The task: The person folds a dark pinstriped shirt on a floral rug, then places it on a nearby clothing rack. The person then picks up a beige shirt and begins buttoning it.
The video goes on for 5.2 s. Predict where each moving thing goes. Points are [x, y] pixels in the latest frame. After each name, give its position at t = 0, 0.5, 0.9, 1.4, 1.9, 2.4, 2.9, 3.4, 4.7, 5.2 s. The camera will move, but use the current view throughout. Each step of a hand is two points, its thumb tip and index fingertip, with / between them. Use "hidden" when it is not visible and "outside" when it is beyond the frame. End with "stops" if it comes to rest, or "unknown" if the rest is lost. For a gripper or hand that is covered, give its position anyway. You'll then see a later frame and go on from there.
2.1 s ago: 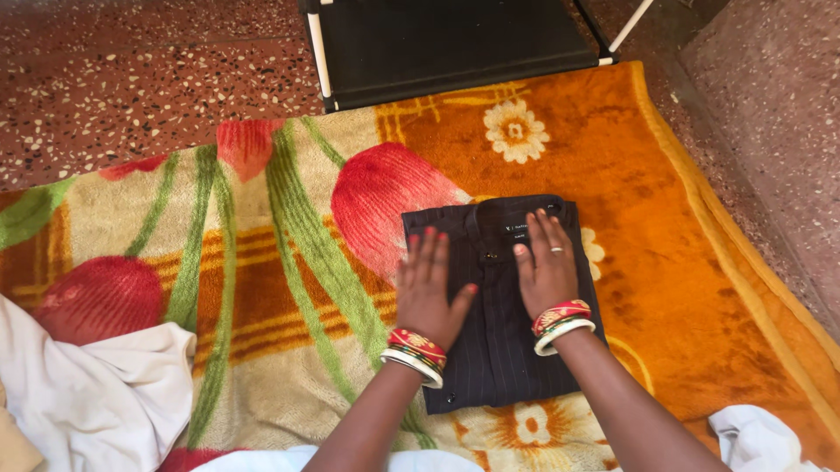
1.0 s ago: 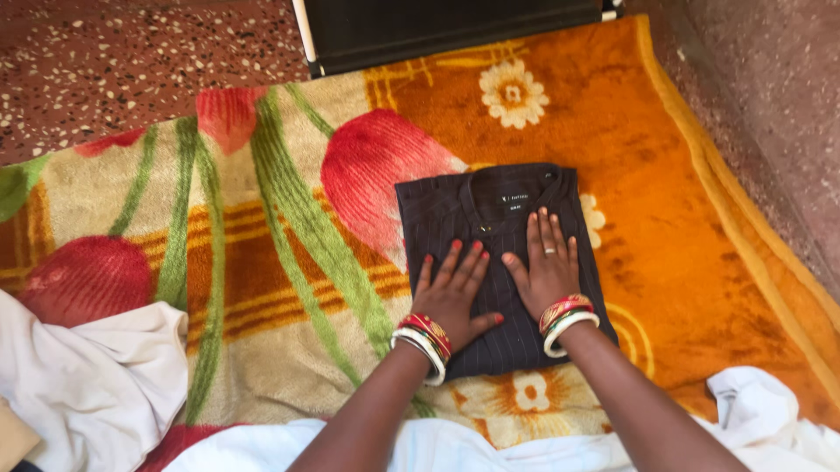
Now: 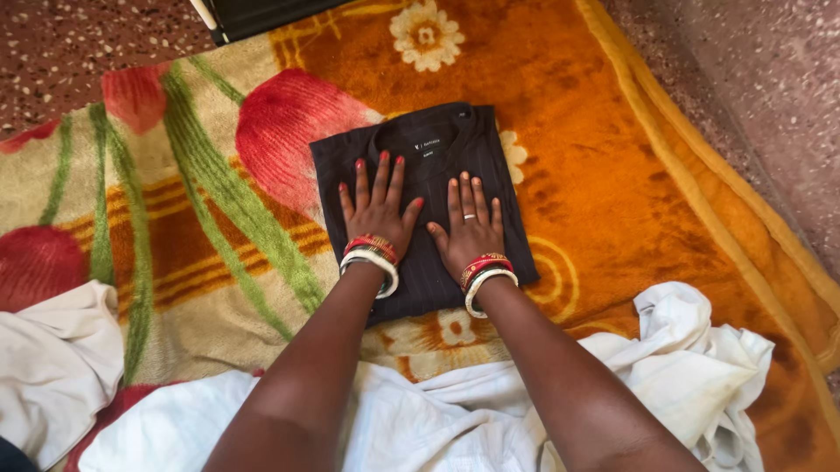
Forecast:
left hand: [423, 199]/[399, 155] [411, 209]/[386, 166] stops
right hand: [429, 225]/[455, 179] [419, 239]/[439, 192] [520, 209]/[539, 185] [499, 208]/[512, 200] [485, 156]/[505, 152] [497, 136]/[498, 145] [503, 121]/[499, 124] [521, 136]/[514, 143] [494, 200]/[504, 179] [445, 206]/[480, 167]

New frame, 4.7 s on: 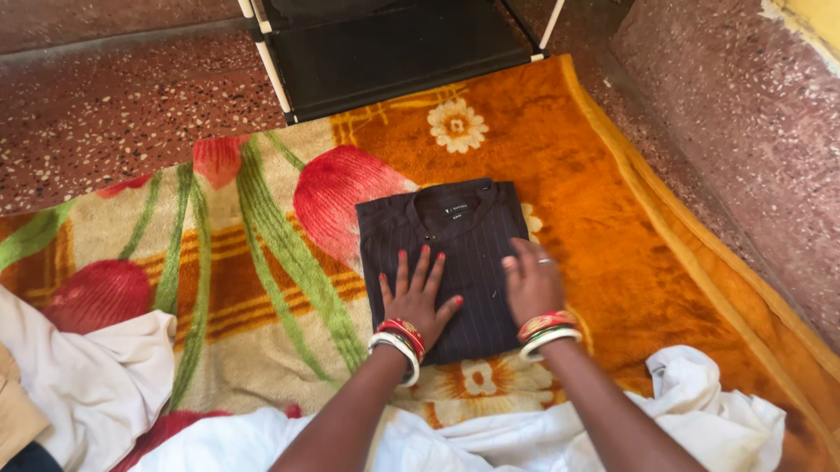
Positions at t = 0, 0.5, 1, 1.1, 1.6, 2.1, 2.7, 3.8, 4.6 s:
dark pinstriped shirt: [453, 273] [453, 273] [451, 272] [455, 264] [504, 178] [606, 190] [628, 250] [698, 59] [649, 28]
left hand: [461, 295]/[440, 249] [426, 273]/[394, 232] [392, 250]/[381, 248] [398, 255]/[391, 246] [404, 123]/[404, 98] [418, 70]/[419, 13] [329, 106]/[326, 20] outside outside
right hand: [507, 258]/[515, 241] [462, 264]/[493, 230] [504, 239]/[526, 242] [506, 237]/[512, 246] [605, 99]/[584, 98] [809, 0]/[744, 4] outside outside outside

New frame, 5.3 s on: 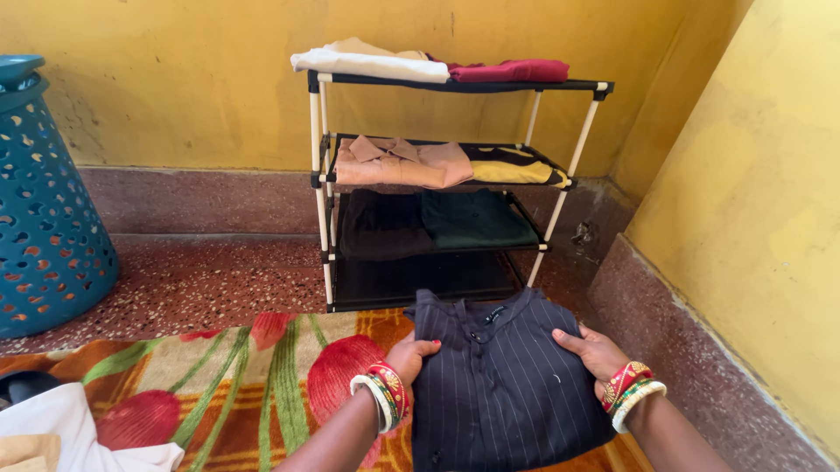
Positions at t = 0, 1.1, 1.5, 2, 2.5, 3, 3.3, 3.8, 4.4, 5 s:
dark pinstriped shirt: [505, 383] [426, 162] [393, 158] [389, 156] [385, 168] [385, 168] [385, 168] [385, 168] [385, 168] hidden
left hand: [436, 342]/[440, 326] [365, 146]/[369, 149] [350, 156]/[317, 141] [340, 154]/[328, 123] [387, 180]/[380, 169] [331, 213]/[346, 174] [295, 222]/[306, 186] [363, 283]/[365, 231] [374, 408]/[374, 336] outside/[328, 435]
right hand: [556, 332]/[548, 330] [479, 125]/[474, 128] [442, 149]/[444, 145] [436, 155]/[438, 143] [406, 183]/[421, 176] [407, 221]/[413, 178] [455, 234]/[458, 191] [446, 272]/[450, 227] [425, 373]/[435, 323] outside/[364, 412]

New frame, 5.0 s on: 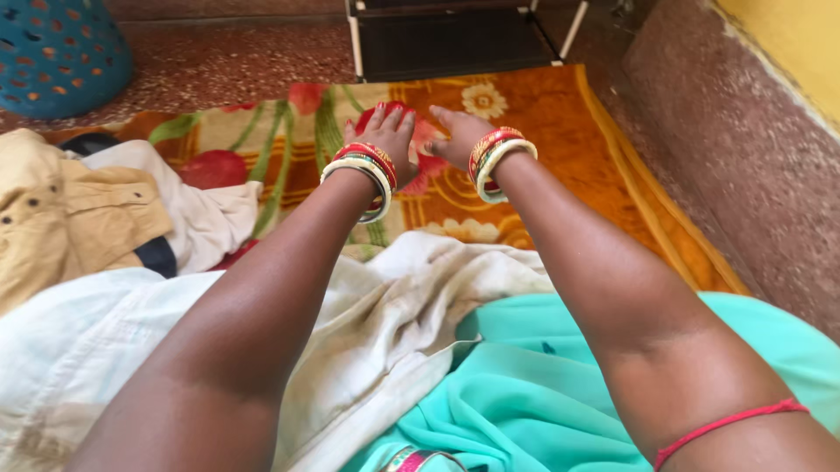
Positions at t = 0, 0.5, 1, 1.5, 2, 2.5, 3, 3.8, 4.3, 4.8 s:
beige button-up shirt: [63, 216] [63, 216] [63, 216] [34, 239] [20, 250] [101, 201] [442, 174] [531, 192] [496, 172] [477, 159]
left hand: [416, 173]/[408, 115] [322, 207]/[307, 155] [158, 248]/[152, 213] [176, 198]/[175, 196] [115, 202]/[46, 179] [203, 163]/[187, 164] [418, 197]/[410, 165] [499, 193]/[492, 162] [495, 168]/[488, 144] [458, 116]/[451, 112]
right hand: [425, 148]/[433, 104] [335, 198]/[330, 161] [279, 225]/[275, 195] [269, 234]/[270, 209] [275, 228]/[277, 204] [284, 224]/[288, 197] [527, 135]/[527, 134] [593, 194]/[586, 190] [537, 218]/[544, 189] [514, 247]/[511, 214]

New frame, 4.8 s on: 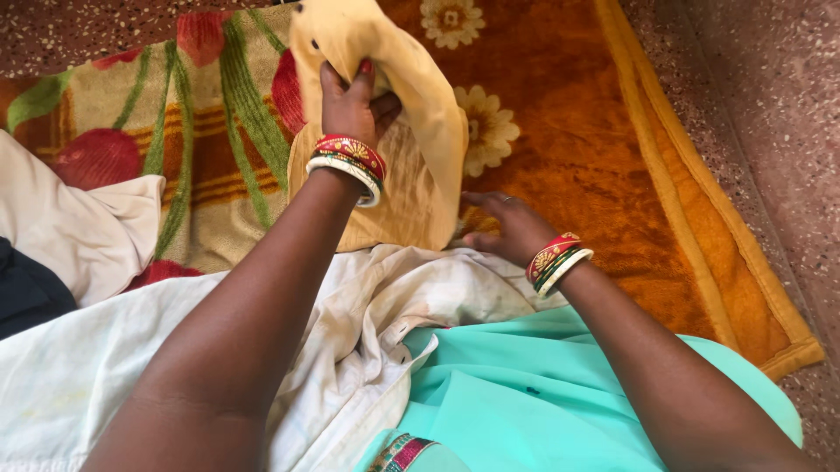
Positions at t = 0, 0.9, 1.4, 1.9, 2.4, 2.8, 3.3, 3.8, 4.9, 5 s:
beige button-up shirt: [394, 138] [342, 144] [309, 112] [342, 131] [339, 153] [364, 160] [374, 172] [371, 193] [359, 183] [345, 180]
left hand: [367, 63]/[358, 55] [312, 140]/[294, 97] [269, 130]/[260, 112] [294, 152]/[295, 139] [322, 156]/[325, 155] [370, 196]/[358, 171] [273, 148]/[269, 119] [306, 146]/[312, 136] [215, 139]/[224, 143] [226, 131]/[223, 128]
right hand: [466, 244]/[464, 195] [476, 153]/[454, 149] [471, 99]/[458, 60] [492, 150]/[481, 130] [408, 229]/[398, 164] [450, 137]/[440, 119] [504, 167]/[480, 153] [449, 160]/[445, 130] [458, 212]/[460, 202] [459, 164]/[456, 165]

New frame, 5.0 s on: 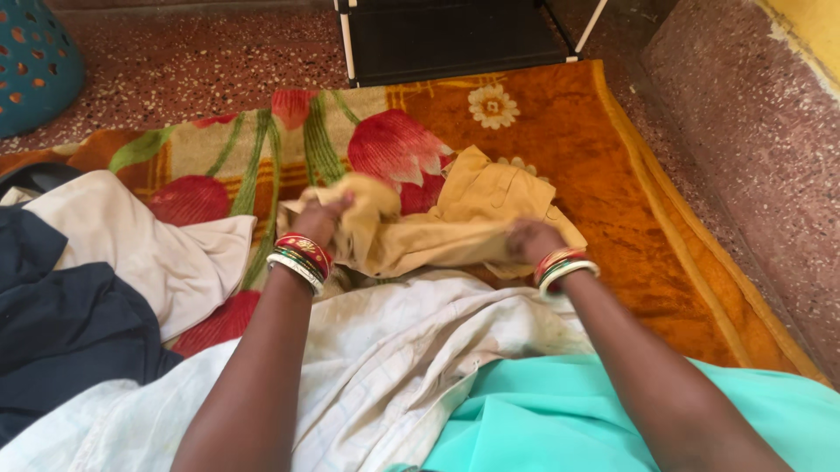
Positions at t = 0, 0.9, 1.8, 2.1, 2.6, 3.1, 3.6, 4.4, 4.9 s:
beige button-up shirt: [440, 226] [470, 209] [397, 200] [367, 193] [319, 174] [490, 165] [493, 216] [523, 195] [515, 215]
left hand: [349, 184]/[335, 183] [407, 216]/[411, 207] [362, 193]/[364, 173] [253, 153]/[281, 129] [188, 135]/[225, 101] [310, 166]/[313, 155] [457, 246]/[455, 209] [453, 284]/[440, 236] [420, 214]/[415, 205]
right hand: [518, 221]/[515, 222] [485, 215]/[491, 172] [404, 198]/[390, 146] [470, 244]/[473, 214] [425, 237]/[436, 207] [717, 74]/[748, 53] [480, 232]/[472, 219] [621, 109]/[579, 101] [542, 205]/[563, 146]

